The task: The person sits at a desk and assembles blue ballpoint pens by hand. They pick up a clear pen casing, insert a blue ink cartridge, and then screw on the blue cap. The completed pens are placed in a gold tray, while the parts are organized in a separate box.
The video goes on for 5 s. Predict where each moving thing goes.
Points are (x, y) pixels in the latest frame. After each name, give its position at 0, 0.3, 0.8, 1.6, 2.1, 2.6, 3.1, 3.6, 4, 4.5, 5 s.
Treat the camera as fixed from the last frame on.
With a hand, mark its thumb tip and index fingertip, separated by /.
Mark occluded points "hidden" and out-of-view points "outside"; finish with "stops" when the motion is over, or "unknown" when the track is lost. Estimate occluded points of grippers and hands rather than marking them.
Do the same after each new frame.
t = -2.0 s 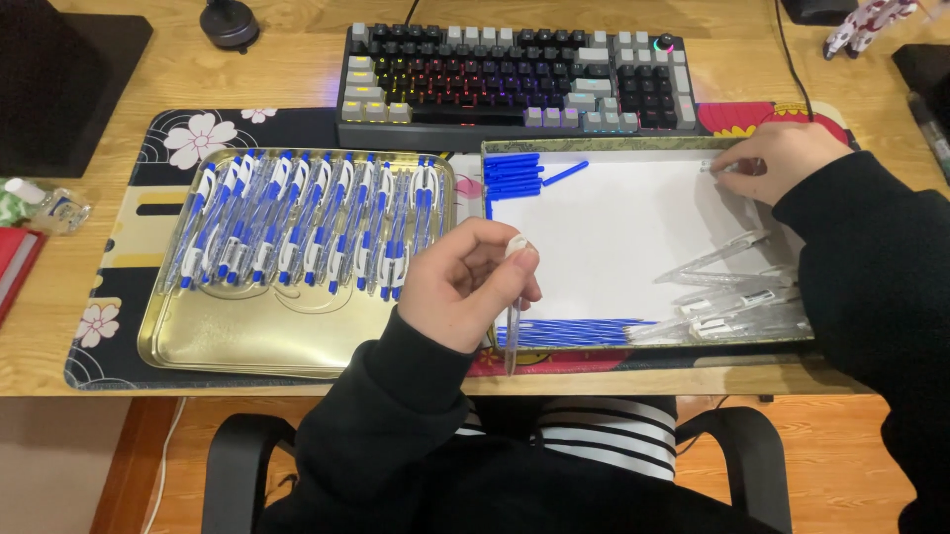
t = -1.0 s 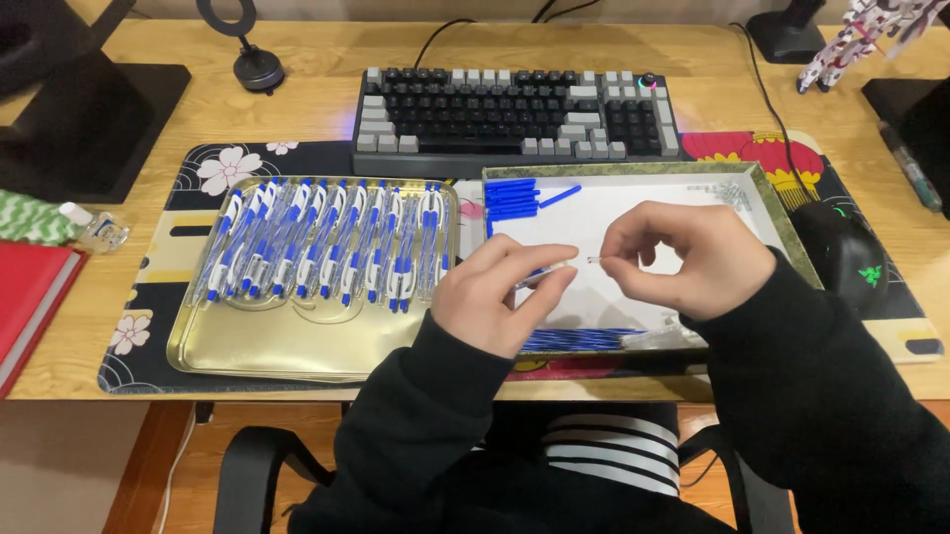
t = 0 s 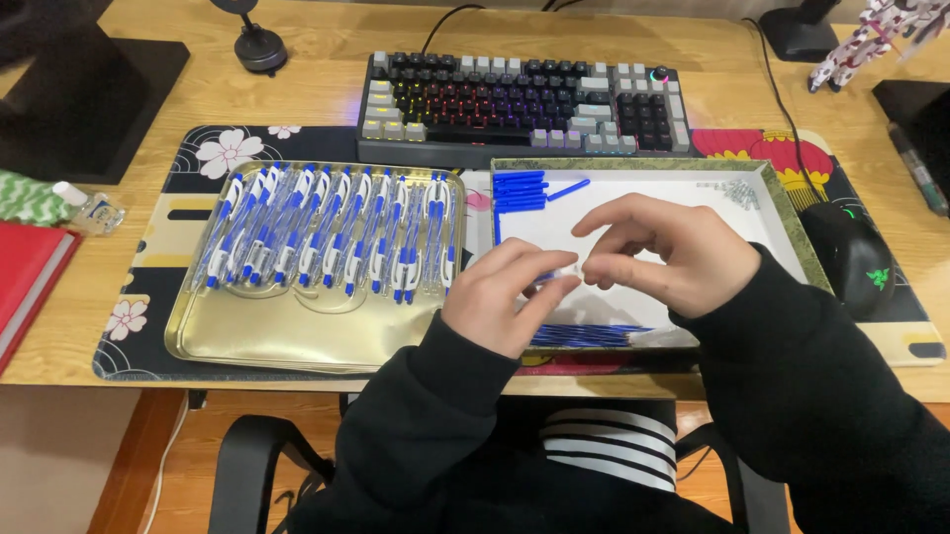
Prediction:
clear pen casing with white clip: (546, 277) (507, 253) (510, 263) (519, 275) (520, 272) (494, 251) (529, 271) (523, 271) (499, 270) (493, 272) (501, 277)
thin blue ink cartridge: hidden hidden (548, 322) (603, 263) (607, 269) (620, 215) (649, 197) (590, 239) hidden hidden hidden
blue pen cap piece: (568, 190) (568, 190) (568, 190) (568, 190) (568, 190) (568, 190) (568, 190) (568, 190) (568, 190) (552, 185) (590, 222)
left hand: (570, 278)/(575, 259) (532, 252)/(537, 234) (538, 258)/(542, 245) (556, 269)/(559, 264) (560, 267)/(562, 259) (537, 245)/(530, 231) (564, 264)/(565, 263) (565, 265)/(554, 240) (532, 262)/(521, 254) (528, 268)/(517, 258) (534, 272)/(523, 263)
right hand: (592, 266)/(576, 233) (550, 318)/(555, 298) (559, 326)/(568, 319) (611, 271)/(602, 260) (604, 274)/(594, 263) (621, 232)/(621, 225) (642, 202)/(646, 202) (583, 250)/(576, 242) (566, 245)/(564, 198) (575, 211)/(570, 199) (597, 244)/(585, 209)

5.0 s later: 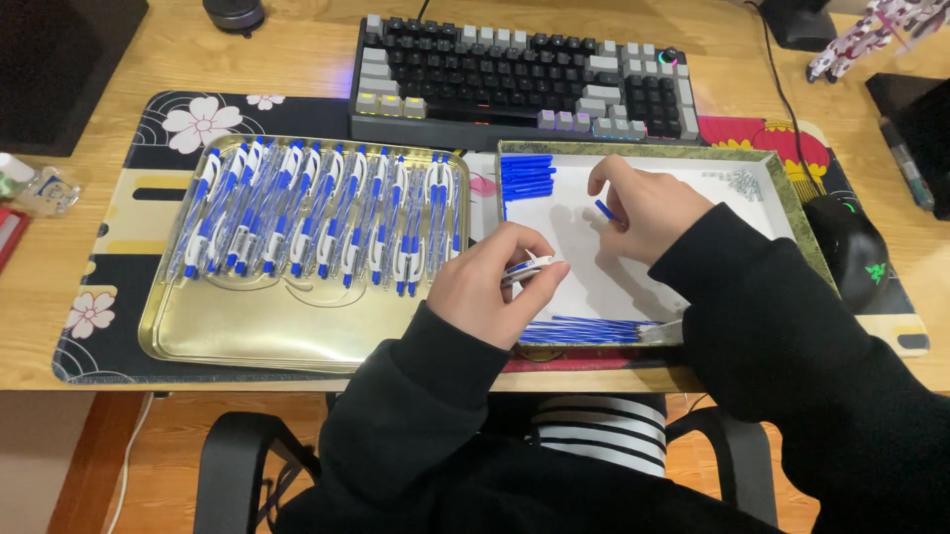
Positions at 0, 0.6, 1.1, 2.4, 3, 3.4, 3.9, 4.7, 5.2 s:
clear pen casing with white clip: (522, 271) (564, 275) (583, 287) (557, 285) (585, 261) (439, 210) (264, 184) (264, 189) (294, 202)
blue pen cap piece: (607, 212) (689, 266) (689, 259) (643, 263) (649, 238) (483, 180) (242, 105) (217, 213) hidden
left hand: (558, 267)/(547, 256) (600, 269)/(605, 256) (625, 281)/(623, 264) (609, 273)/(604, 250) (625, 258)/(609, 221) (458, 216)/(445, 182) (267, 156)/(250, 137) (271, 175)/(238, 190) (298, 209)/(281, 202)
right hand: (610, 234)/(598, 197) (630, 269)/(611, 249) (625, 264)/(621, 259) (620, 267)/(614, 249) (641, 277)/(617, 211) (651, 271)/(640, 198) (653, 270)/(629, 211) (616, 285)/(592, 266) (618, 283)/(594, 268)

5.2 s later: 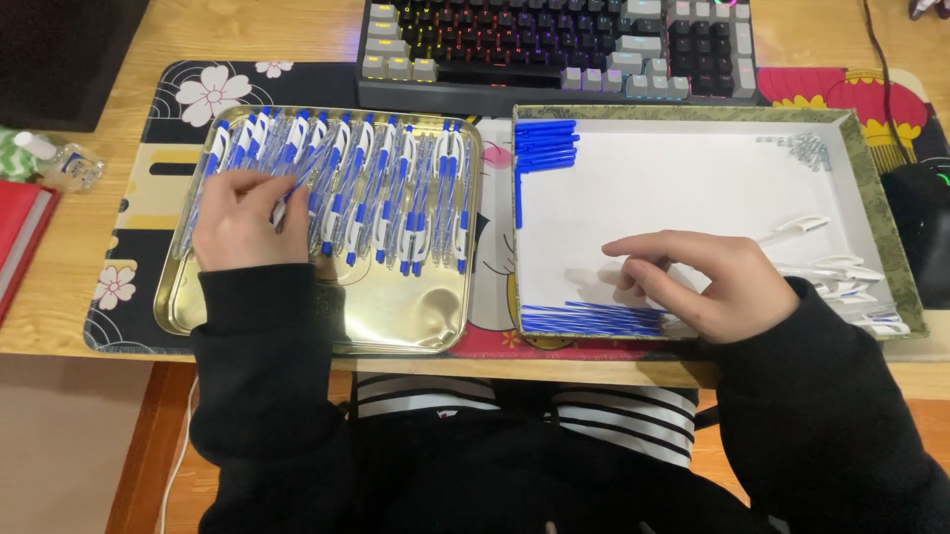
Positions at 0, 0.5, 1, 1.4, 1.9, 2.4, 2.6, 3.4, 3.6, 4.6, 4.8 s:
clear pen casing with white clip: (775, 237) (775, 237) (775, 237) (744, 259) (761, 246) (691, 228) (645, 226) (667, 263) (670, 263) (545, 270) (533, 330)
left hand: (301, 184)/(283, 178) (308, 196)/(297, 194) (306, 186)/(295, 192) (282, 176)/(281, 166) (338, 167)/(347, 160) (612, 263)/(636, 221) (594, 270)/(602, 216) (621, 297)/(634, 256) (623, 297)/(636, 256) (564, 288)/(573, 263) (554, 291)/(539, 292)
right hand: (634, 272)/(608, 253) (638, 278)/(612, 259) (659, 282)/(632, 255) (736, 292)/(717, 253) (738, 251)/(723, 238) (732, 218)/(715, 198) (697, 215)/(703, 157) (710, 203)/(758, 196) (707, 207)/(755, 218) (727, 188)/(719, 193) (695, 216)/(695, 212)

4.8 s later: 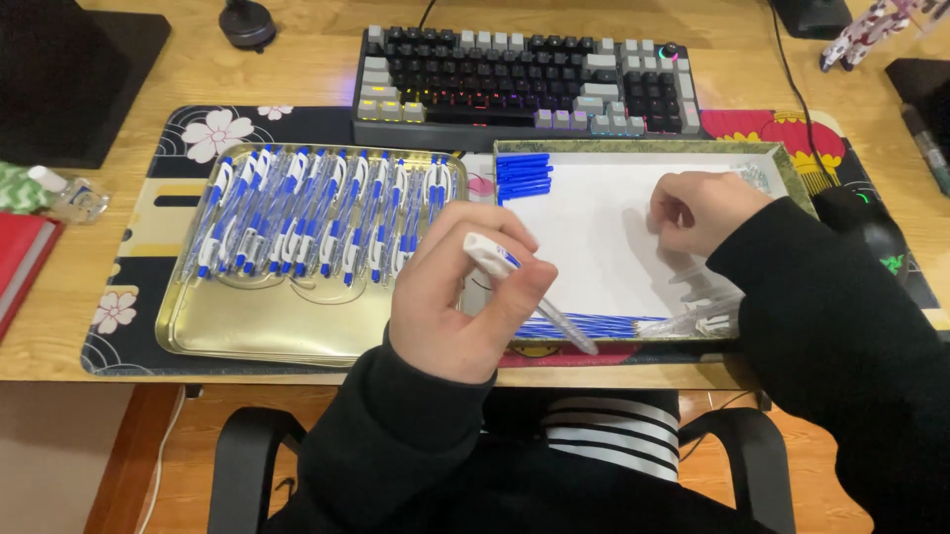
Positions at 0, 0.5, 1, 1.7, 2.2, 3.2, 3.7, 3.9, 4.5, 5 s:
clear pen casing with white clip: (530, 294) (605, 278) (582, 269) (552, 269) (551, 282) (540, 325) (500, 316) (491, 300) (467, 262) (479, 269)
thin blue ink cartridge: hidden hidden hidden (564, 320) (639, 216) (674, 249) (649, 237) (640, 228) hidden hidden
left hand: (545, 263)/(531, 272) (616, 288)/(625, 261) (601, 278)/(605, 249) (575, 271)/(576, 244) (567, 272)/(592, 243) (580, 298)/(581, 289) (545, 290)/(550, 282) (536, 278)/(540, 270) (514, 246)/(515, 233) (526, 256)/(525, 250)
right hand: (661, 231)/(660, 228) (661, 258)/(683, 257) (637, 254)/(634, 234) (576, 315)/(572, 310) (651, 218)/(632, 152) (692, 229)/(755, 189) (691, 196)/(744, 179) (685, 194)/(735, 173) (558, 212)/(559, 174) (535, 241)/(545, 182)

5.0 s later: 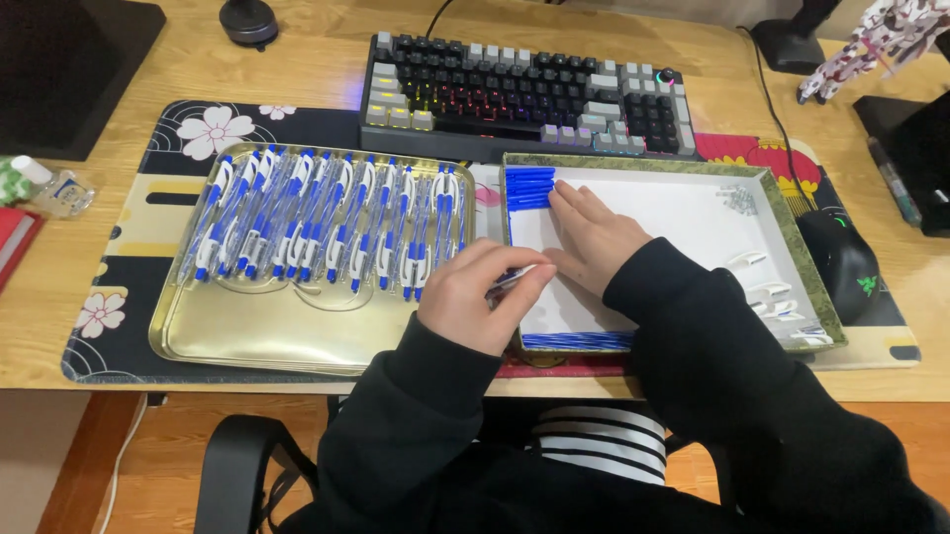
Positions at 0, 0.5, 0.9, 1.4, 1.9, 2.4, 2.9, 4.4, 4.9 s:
clear pen casing with white clip: (508, 280) (513, 281) (516, 281) (528, 283) (537, 277) (565, 290) stops
blue pen cap piece: (528, 205) (528, 205) (531, 213) (533, 212) (567, 243) (651, 265) (678, 258) (665, 262) (679, 255)
left hand: (547, 268)/(546, 262) (551, 274)/(549, 267) (553, 275)/(550, 268) (558, 275)/(561, 269) (573, 274)/(575, 262) (613, 275)/(611, 267) (620, 281)/(620, 275) stops
right hand: (542, 253)/(551, 195) (542, 239)/(544, 193) (543, 253)/(547, 209) (545, 255)/(551, 213) (574, 244)/(579, 244) (635, 272)/(621, 264) (665, 257)/(652, 247) (665, 269)/(667, 250) (637, 289)/(619, 270)

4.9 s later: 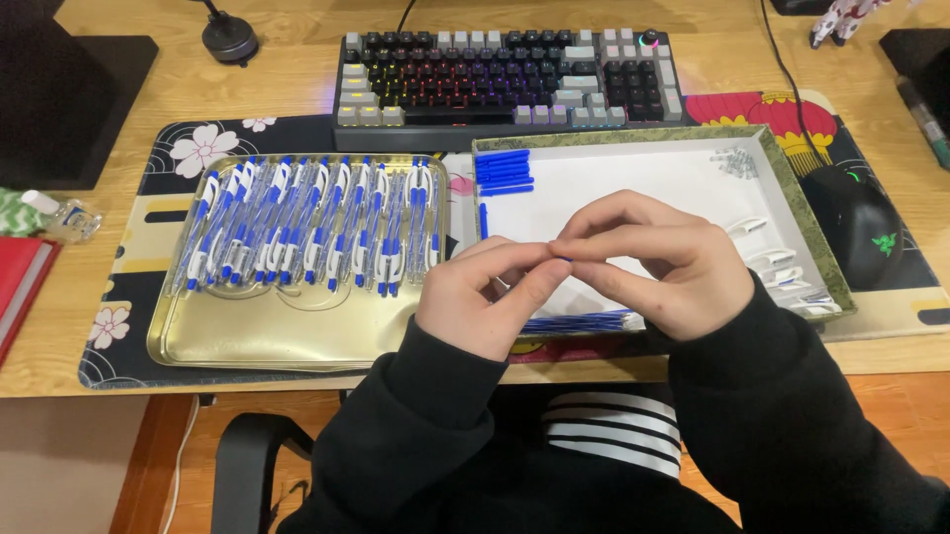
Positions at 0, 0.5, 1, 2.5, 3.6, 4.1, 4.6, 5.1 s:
clear pen casing with white clip: (508, 282) (552, 260) (587, 261) (259, 184) (278, 197) hidden hidden hidden
blue pen cap piece: (606, 233) (624, 226) (660, 249) (265, 128) hidden hidden hidden hidden
clear pen casing with white clip: (738, 228) (738, 228) (738, 228) (738, 228) (738, 228) (694, 253) (691, 205) (580, 217)
left hand: (561, 268)/(564, 256) (564, 276)/(561, 249) (581, 272)/(590, 254) (254, 214)/(246, 166) (314, 208)/(307, 199) (314, 198)/(315, 183) (422, 204)/(431, 191) (546, 253)/(548, 232)
right hand: (574, 272)/(554, 253) (628, 228)/(619, 217) (764, 204)/(775, 124) (604, 281)/(608, 218) (621, 289)/(604, 262) (681, 265)/(668, 254) (671, 210)/(673, 194) (652, 212)/(661, 177)

